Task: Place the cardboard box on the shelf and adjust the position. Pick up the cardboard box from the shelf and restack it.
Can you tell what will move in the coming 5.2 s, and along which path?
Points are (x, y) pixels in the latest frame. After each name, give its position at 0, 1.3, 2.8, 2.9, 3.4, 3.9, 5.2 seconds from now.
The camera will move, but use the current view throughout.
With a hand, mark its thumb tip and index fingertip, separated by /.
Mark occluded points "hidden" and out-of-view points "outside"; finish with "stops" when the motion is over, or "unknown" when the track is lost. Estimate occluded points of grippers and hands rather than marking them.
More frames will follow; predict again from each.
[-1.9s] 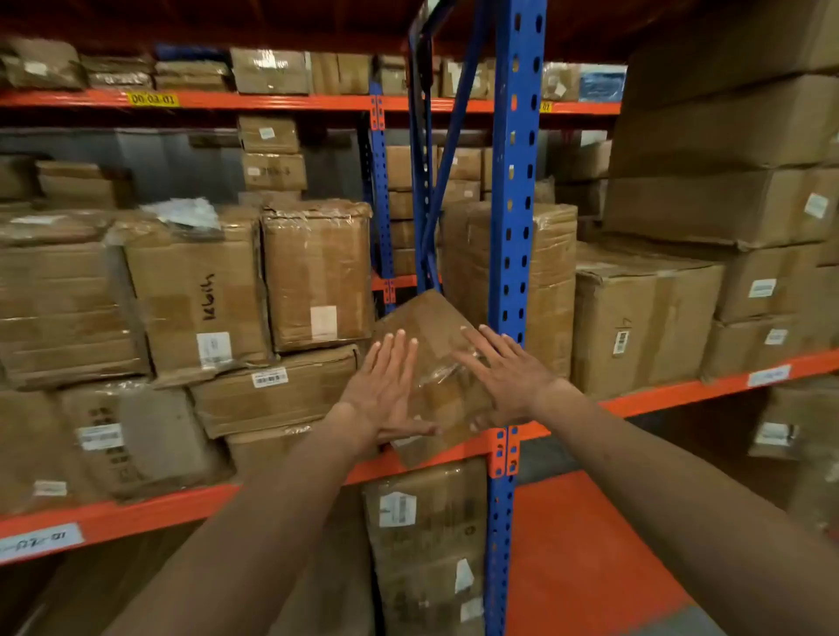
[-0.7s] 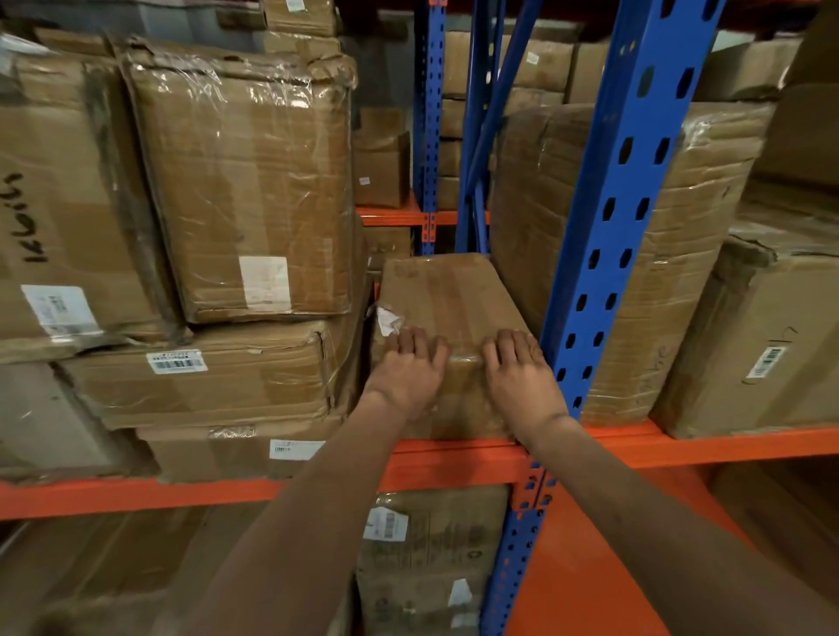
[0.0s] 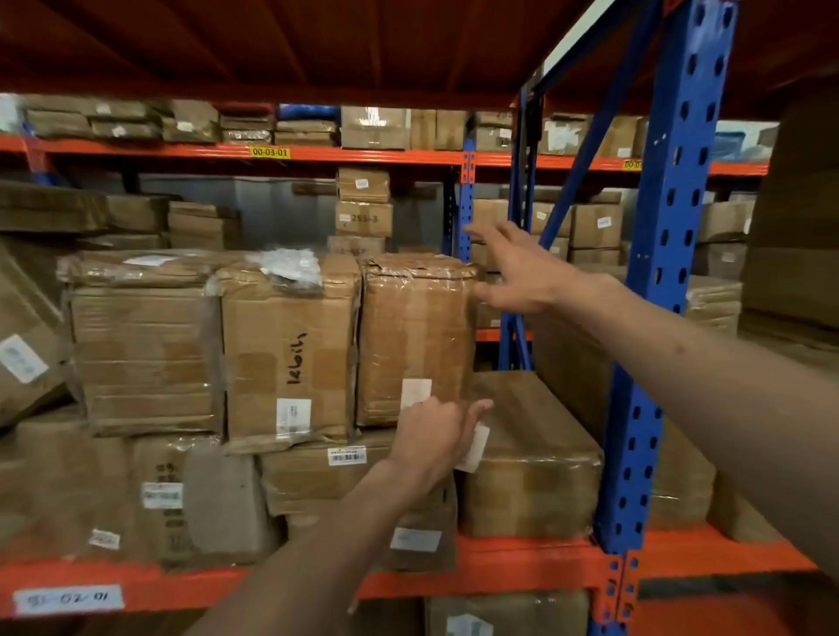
glossy brown box with white label: (414, 341) (535, 399) (519, 413) stops
cardboard box marked 'lebih': (288, 354) (288, 354) (294, 356) (292, 357) (309, 339) (399, 280) (542, 307)
left hand: (490, 399)/(464, 433) (517, 411)/(461, 326) (346, 418)/(199, 397) (356, 416)/(203, 400) (351, 409)/(228, 367) (395, 369)/(341, 251) (502, 360)/(521, 257)
right hand: (469, 290)/(464, 223) (567, 410)/(581, 335) (345, 355)/(216, 288) (342, 359)/(211, 302) (360, 320)/(254, 273) (459, 311)/(414, 202) (576, 370)/(588, 257)

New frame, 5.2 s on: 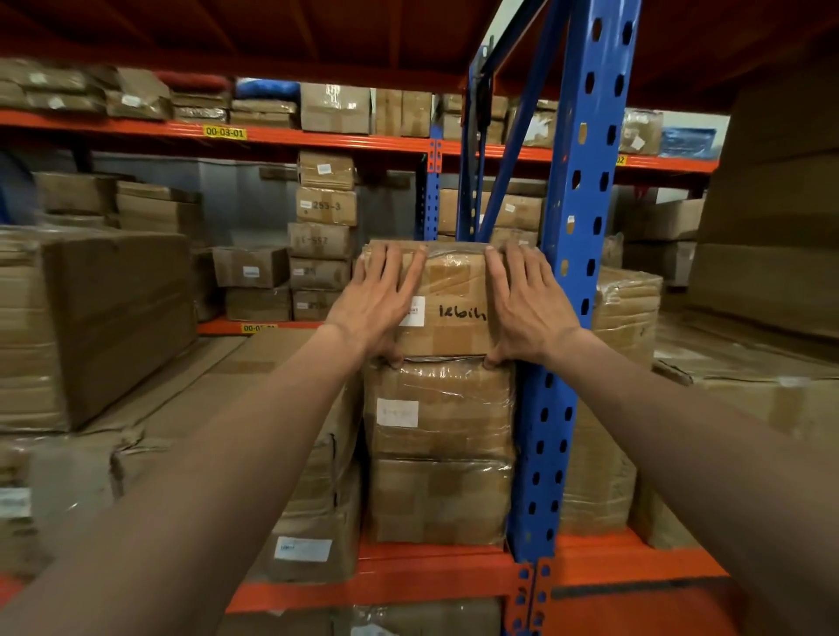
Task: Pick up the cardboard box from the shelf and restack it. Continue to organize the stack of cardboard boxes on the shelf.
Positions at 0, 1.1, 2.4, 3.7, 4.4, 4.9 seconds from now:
creased ribbed cardboard box: (79, 325) (69, 326) (281, 354) (219, 364) stops
left hand: (402, 357)/(418, 243) (72, 392)/outside (219, 437)/(236, 314) outside outside outside
right hand: (480, 368)/(494, 245) (29, 293)/outside (296, 433)/(291, 305) outside outside (85, 167)/(111, 143)

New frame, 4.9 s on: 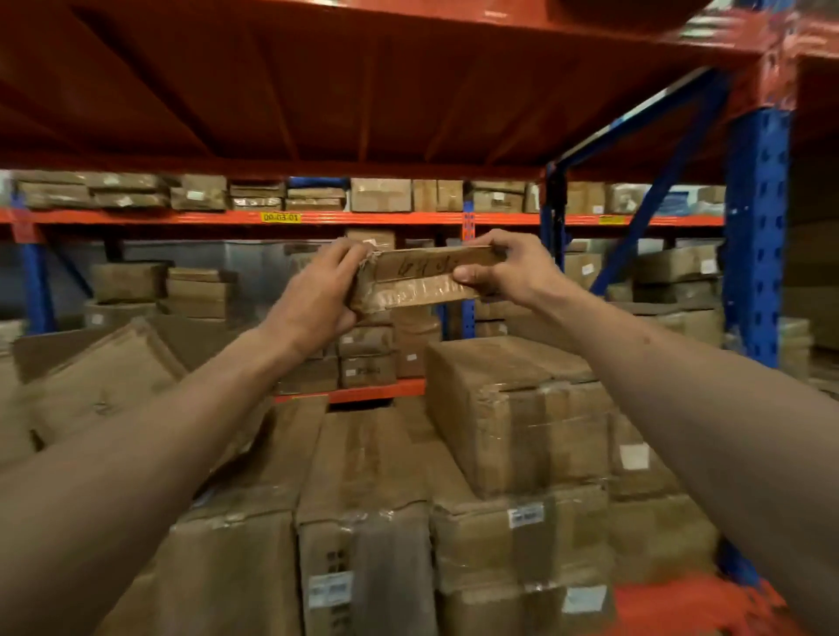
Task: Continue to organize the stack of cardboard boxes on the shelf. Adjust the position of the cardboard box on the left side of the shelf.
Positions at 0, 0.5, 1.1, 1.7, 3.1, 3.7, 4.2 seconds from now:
flat cardboard box with handwritten number: (422, 277) (546, 351) (547, 354) (284, 352) stops
cardboard box marked '5472': (111, 387) (111, 387) (111, 387) (161, 418) (326, 422) (358, 446) (367, 440)
left hand: (363, 317)/(372, 254) (546, 396)/(519, 323) (529, 376)/(493, 328) (159, 404)/(41, 376) (293, 412)/(302, 370) (337, 420)/(354, 376) (279, 450)/(251, 381)
right hand: (455, 274)/(462, 254) (589, 354)/(594, 331) (572, 355)/(578, 330) (273, 391)/(261, 326) (392, 413)/(404, 435) (398, 411)/(449, 354) (359, 391)/(368, 356)

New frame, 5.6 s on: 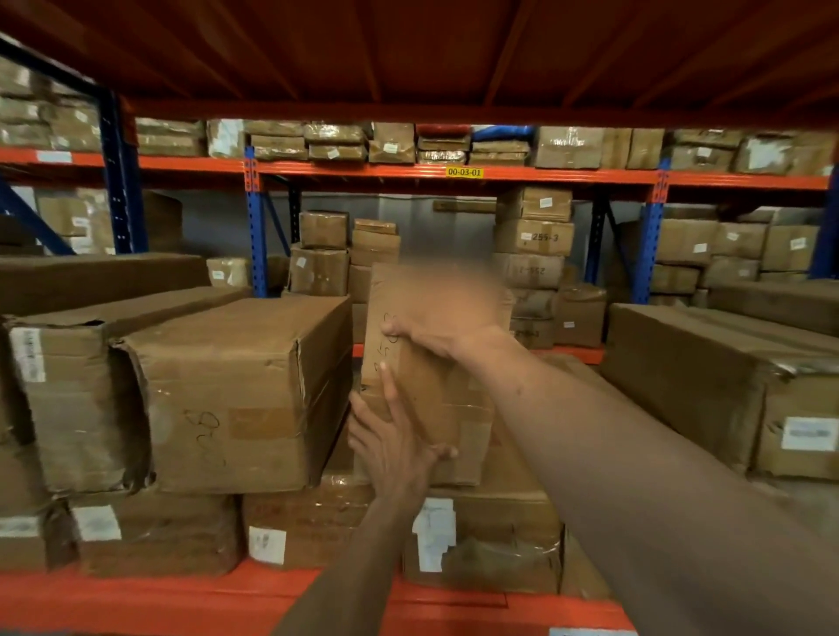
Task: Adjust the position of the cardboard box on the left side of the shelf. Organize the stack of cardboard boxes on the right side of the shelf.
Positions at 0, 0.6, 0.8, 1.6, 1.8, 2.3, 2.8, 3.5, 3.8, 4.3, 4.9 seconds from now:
cardboard box marked '3503': (433, 380) (496, 381) (500, 383) (461, 409) (478, 406) (480, 406) (471, 398) stops
cardboard box marked '4028': (236, 393) (236, 393) (236, 393) (236, 393) (236, 393) (236, 393) (236, 393) (233, 373) (246, 372) (278, 389) (283, 389)
left hand: (463, 449)/(377, 368) (457, 433)/(493, 332) (450, 419)/(452, 307) (398, 400)/(382, 351) (421, 397)/(403, 351) (419, 406)/(379, 343) (285, 439)/(134, 437) (227, 408)/(179, 361) (225, 406)/(194, 320) (244, 411)/(240, 320) (241, 414)/(202, 321)
right hand: (385, 325)/(426, 282) (539, 330)/(595, 337) (540, 337)/(591, 326) (516, 406)/(548, 354) (548, 391)/(562, 353) (553, 388)/(559, 354) (299, 407)/(275, 298) (255, 393)/(291, 309) (263, 412)/(334, 355) (294, 410)/(300, 295) (294, 422)/(318, 324)

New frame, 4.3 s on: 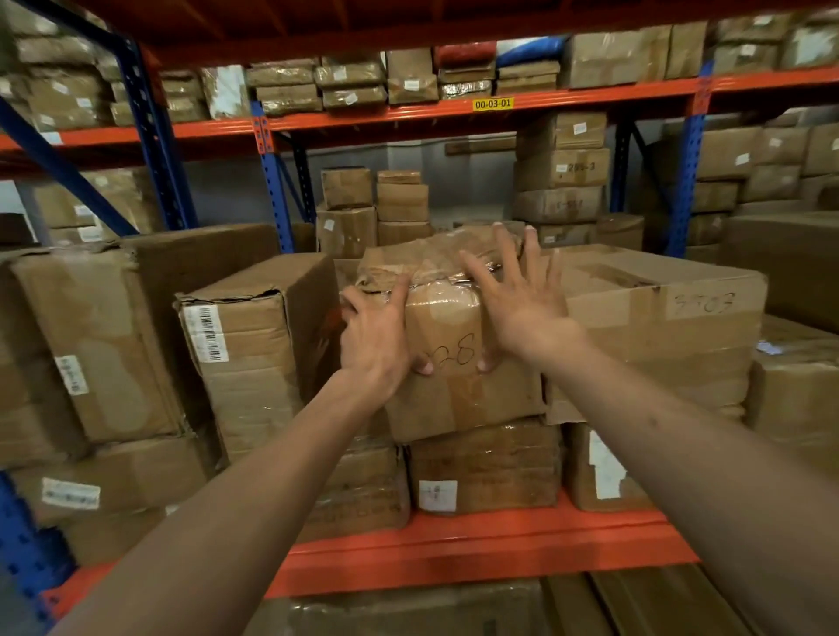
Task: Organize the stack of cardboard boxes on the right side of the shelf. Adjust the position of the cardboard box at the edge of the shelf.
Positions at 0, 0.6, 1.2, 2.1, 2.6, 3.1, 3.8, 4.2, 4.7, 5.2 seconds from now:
cardboard box marked '4028': (456, 344) (460, 342) (435, 320) stops
cardboard box with corner barcode label: (249, 361) (249, 361) (257, 364) (233, 362) (253, 394) (109, 444) stops
cardboard box with pale patch: (111, 338) (111, 338) (111, 338) (111, 338) (111, 338) (92, 332) (83, 340) (142, 350) (184, 340) outside
left hand: (431, 370)/(405, 276) (425, 373)/(376, 279) (313, 396)/(182, 372) (288, 441)/(253, 334) (285, 451)/(300, 365) (140, 368)/(21, 344) (174, 398)/(84, 341) (196, 401)/(185, 306) (237, 387)/(237, 291) (99, 365)/outside
right hand: (481, 362)/(468, 239) (486, 373)/(479, 271) (294, 347)/(225, 265) (291, 399)/(310, 300) (342, 436)/(360, 381) (201, 307)/(177, 238) (181, 320)/(74, 247) (254, 404)/(277, 288) (319, 363)/(330, 288) (109, 309)/(64, 210)

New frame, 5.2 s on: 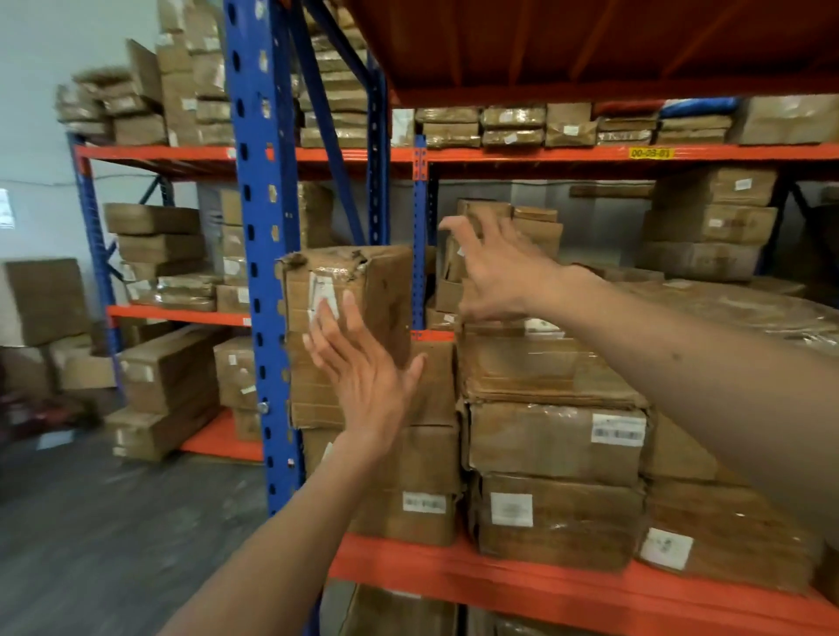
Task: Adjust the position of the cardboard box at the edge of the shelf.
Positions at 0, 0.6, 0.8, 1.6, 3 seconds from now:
worn cardboard box with torn label: (341, 334) (337, 330) (380, 320) (395, 314) (382, 374)
left hand: (426, 356)/(343, 296) (370, 391)/(301, 362) (377, 388)/(330, 326) (376, 386)/(346, 292) (355, 424)/(369, 340)
right hand: (460, 310)/(446, 224) (357, 344)/(293, 264) (397, 350)/(386, 260) (450, 337)/(473, 295) (429, 404)/(424, 343)

